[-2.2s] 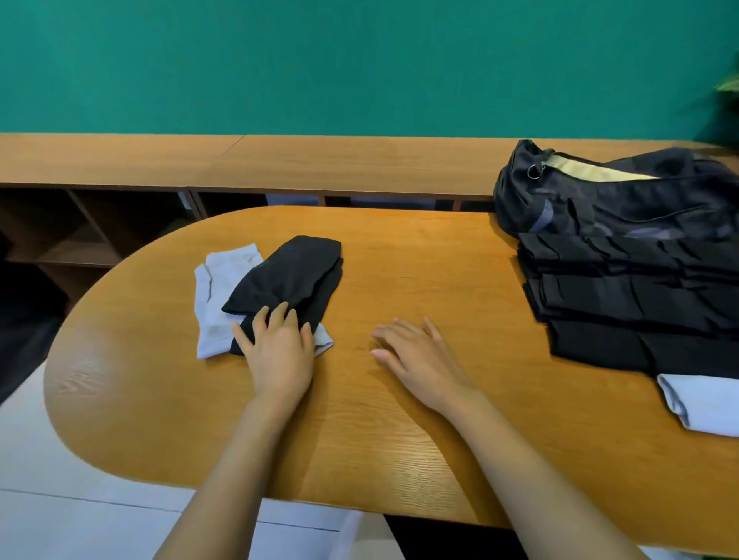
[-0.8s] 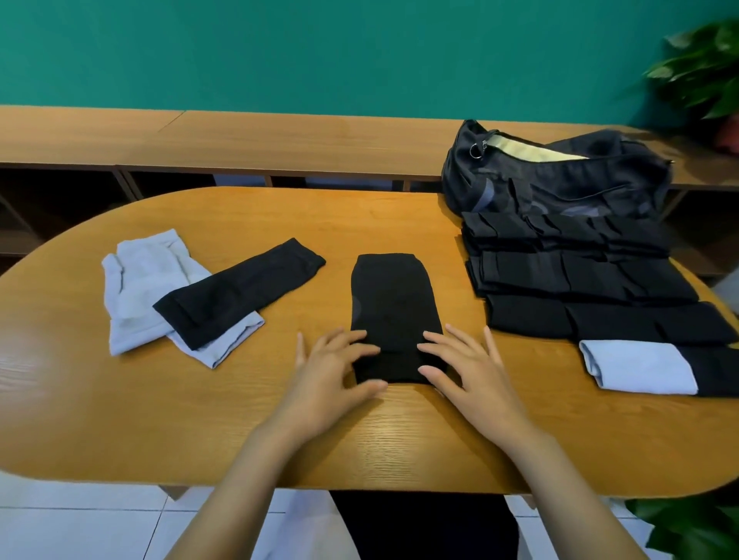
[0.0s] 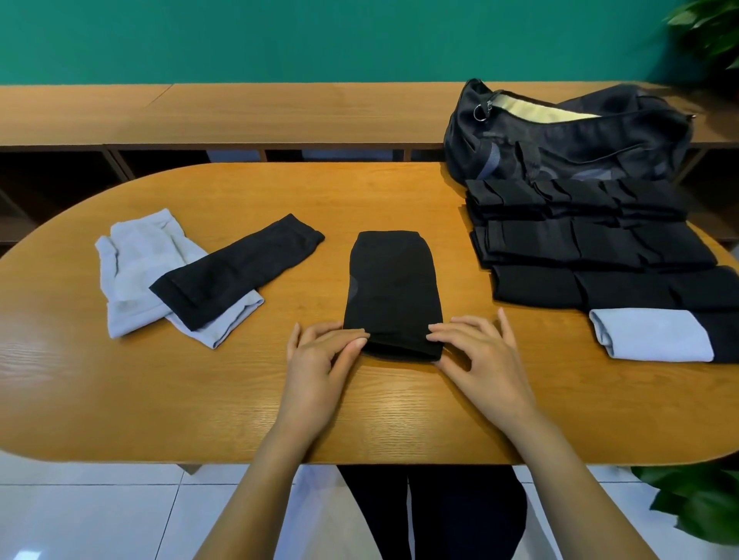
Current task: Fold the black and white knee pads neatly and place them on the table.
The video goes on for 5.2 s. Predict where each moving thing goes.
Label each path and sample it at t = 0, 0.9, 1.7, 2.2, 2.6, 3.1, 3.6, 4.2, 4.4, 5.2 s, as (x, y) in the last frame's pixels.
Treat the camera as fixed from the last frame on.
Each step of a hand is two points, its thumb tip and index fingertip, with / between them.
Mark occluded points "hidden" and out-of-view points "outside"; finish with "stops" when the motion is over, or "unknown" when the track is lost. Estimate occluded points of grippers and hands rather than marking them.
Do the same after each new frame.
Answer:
black knee pad: (394, 293) (396, 312) (397, 310) (397, 320) (394, 329) (395, 328) (394, 326) (398, 333) (398, 336) (400, 345)
left hand: (363, 334)/(372, 325) (357, 343)/(353, 321) (375, 346)/(371, 327) (369, 344)/(355, 306) (366, 340)/(343, 299) (376, 346)/(361, 311) (383, 350)/(361, 306) (371, 349)/(355, 306) (368, 343)/(349, 302) (362, 344)/(360, 324)
right hand: (429, 354)/(424, 329) (438, 343)/(450, 325) (421, 358)/(423, 316) (433, 345)/(439, 304) (429, 346)/(443, 307) (434, 342)/(436, 297) (424, 355)/(436, 300) (430, 352)/(437, 303) (434, 348)/(439, 304) (433, 343)/(444, 302)

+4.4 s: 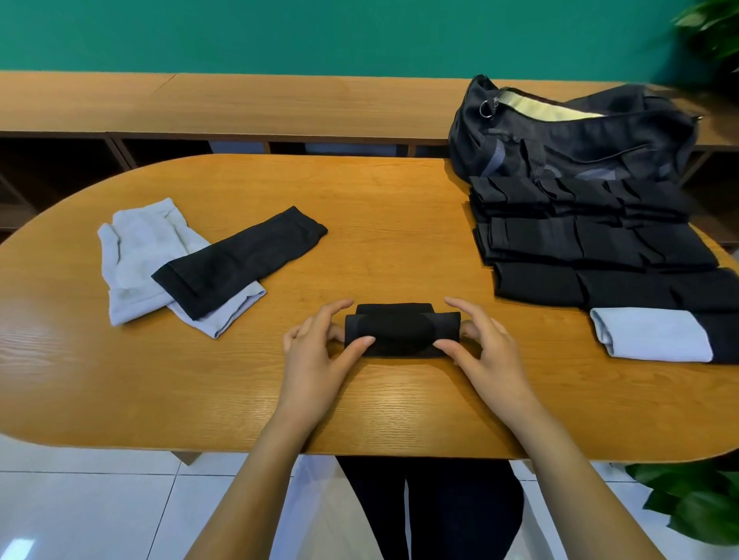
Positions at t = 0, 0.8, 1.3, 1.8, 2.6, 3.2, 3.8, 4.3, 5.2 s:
black knee pad: (401, 329) (402, 339) (399, 327) (422, 290) (450, 278) stops
black knee pad: (239, 262) (239, 262) (239, 262) (239, 262) (253, 247) (354, 323) (357, 329) (351, 330) (349, 326)
left hand: (371, 336)/(352, 295) (363, 337)/(362, 318) (366, 327)/(367, 310) (364, 321)/(361, 289) (283, 262)/(268, 256) (340, 367)/(344, 337) (331, 358)/(338, 358) (333, 400)/(332, 355) (330, 365)/(343, 347)
right hand: (436, 343)/(442, 298) (435, 338)/(447, 297) (443, 329)/(425, 311) (411, 321)/(407, 289) (363, 312)/(369, 286) (388, 345)/(374, 328) (386, 410)/(381, 350) (403, 364)/(382, 356) (391, 360)/(376, 325)

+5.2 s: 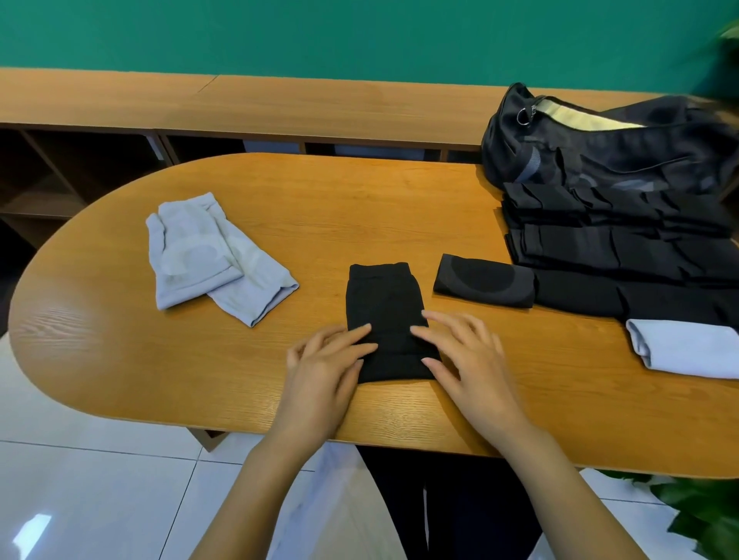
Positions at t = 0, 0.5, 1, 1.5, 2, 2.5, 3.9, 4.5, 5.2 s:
black knee pad: (485, 282) (485, 282) (485, 282) (485, 282) (485, 282) (485, 282) (485, 282) (474, 266) (471, 271)
black knee pad: (388, 321) (386, 322) (385, 329) (381, 342) (380, 341) (382, 336) (393, 317) (466, 310) (470, 312)
light grey knee pad: (253, 282) (253, 282) (253, 282) (253, 282) (253, 282) (253, 282) (253, 282) (253, 282) (318, 301)
light grey knee pad: (208, 208) (208, 208) (208, 208) (208, 208) (208, 208) (208, 208) (208, 208) (208, 208) (250, 224)
light grey knee pad: (192, 255) (192, 255) (192, 255) (192, 255) (192, 255) (192, 255) (192, 255) (192, 255) (254, 277)
left hand: (366, 359)/(377, 342) (365, 356)/(371, 335) (366, 353)/(347, 312) (355, 353)/(343, 323) (367, 381)/(359, 334) (364, 363)/(361, 333) (401, 344)/(392, 328) (456, 330)/(452, 297) (321, 317)/(326, 304)
right hand: (424, 358)/(411, 323) (409, 378)/(405, 325) (422, 351)/(421, 317) (413, 355)/(421, 316) (410, 367)/(399, 337) (417, 356)/(404, 329) (455, 306)/(454, 279) (477, 281)/(459, 263) (349, 313)/(338, 293)

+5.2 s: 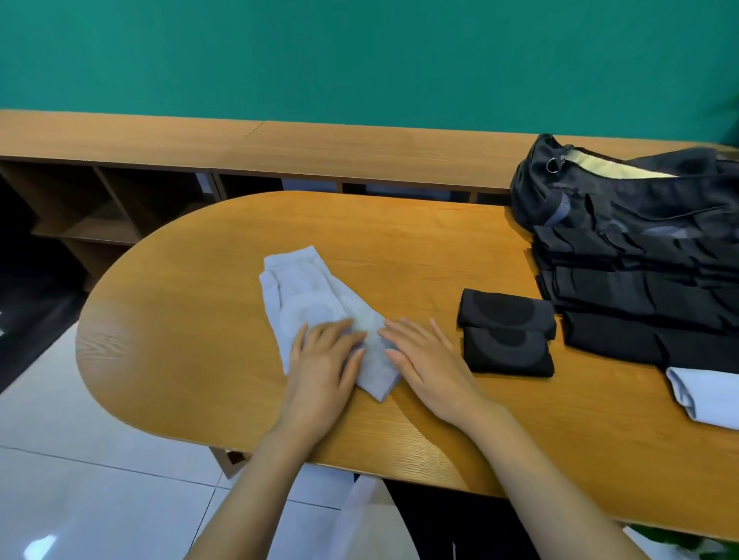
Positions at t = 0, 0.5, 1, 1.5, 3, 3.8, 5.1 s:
light grey knee pad: (365, 335) (369, 338) (383, 333) (379, 333) (385, 360) (385, 358) (387, 375)
light grey knee pad: (309, 263) (303, 296) stops
light grey knee pad: (304, 309) (295, 308) (274, 311) (262, 321) stops
left hand: (362, 350)/(364, 337) (267, 348)/(280, 332) (302, 343)/(293, 324) (385, 394)/(380, 371) (361, 396)/(348, 383) (363, 398)/(365, 383) (368, 418)/(361, 379)
right hand: (390, 347)/(376, 327) (390, 378)/(391, 367) (374, 396)/(374, 349) (400, 385)/(395, 360) (411, 395)/(424, 371) (403, 414)/(403, 367) (414, 413)/(413, 366)

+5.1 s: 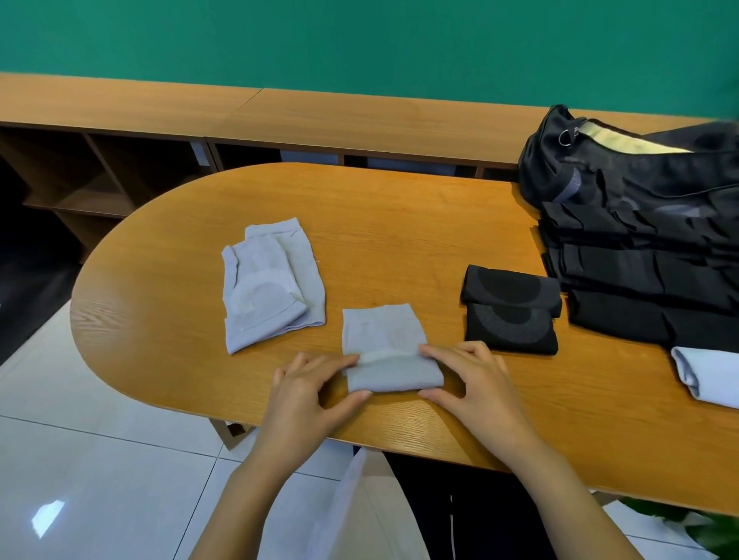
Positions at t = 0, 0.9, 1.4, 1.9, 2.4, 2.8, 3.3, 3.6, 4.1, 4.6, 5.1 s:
black knee pad: (512, 329) (512, 329) (512, 329) (522, 327) (532, 328) (515, 326) (534, 327) stops
light grey knee pad: (389, 350) (388, 370) (394, 382) (587, 387) (615, 350) (636, 356) stops
light grey knee pad: (303, 270) (303, 270) (303, 270) (303, 270) (303, 270) (303, 270) (328, 278) (351, 293) (394, 319) (392, 335) (390, 339)
light grey knee pad: (261, 293) (261, 293) (261, 293) (261, 293) (261, 293) (261, 293) (282, 290) (268, 293) (250, 296) stops
left hand: (369, 392)/(363, 354) (356, 362)/(339, 349) (374, 361)/(376, 364) (514, 340)/(518, 322) (523, 347)/(533, 323) (407, 312)/(404, 290) (309, 329)/(314, 312) (263, 328)/(270, 317) (394, 404)/(388, 361) (364, 365)/(357, 364) (383, 402)/(372, 363)
right hand: (415, 388)/(415, 341) (418, 360)/(426, 350) (404, 378)/(400, 378) (588, 406)/(597, 386) (616, 358)/(624, 333) (513, 325)/(513, 298) (338, 334)/(328, 309) (378, 349)/(372, 324) (432, 362)/(429, 366) (422, 374)/(434, 363) (427, 374)/(413, 356)

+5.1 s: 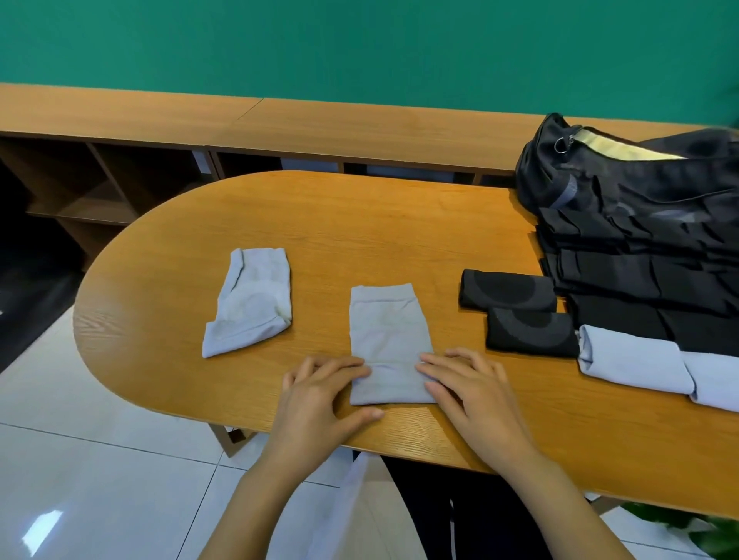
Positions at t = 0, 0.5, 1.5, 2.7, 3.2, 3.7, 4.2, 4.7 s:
light grey knee pad: (390, 344) (395, 345) (401, 359) (452, 387) (522, 369) (539, 376) stops
light grey knee pad: (251, 301) (251, 301) (251, 301) (251, 301) (251, 301) (259, 304) (380, 322) (370, 338)
left hand: (383, 407)/(373, 368) (380, 394)/(371, 357) (383, 400)/(376, 358) (444, 389)/(451, 374) (434, 368)/(433, 345) (328, 351)/(308, 336) (381, 368)/(375, 330) (344, 398)/(353, 387)
right hand: (427, 379)/(413, 361) (427, 377)/(424, 356) (419, 399)/(421, 348) (463, 401)/(455, 387) (545, 407)/(525, 365) (487, 378)/(481, 332) (436, 339)/(399, 310) (385, 413)/(386, 352)

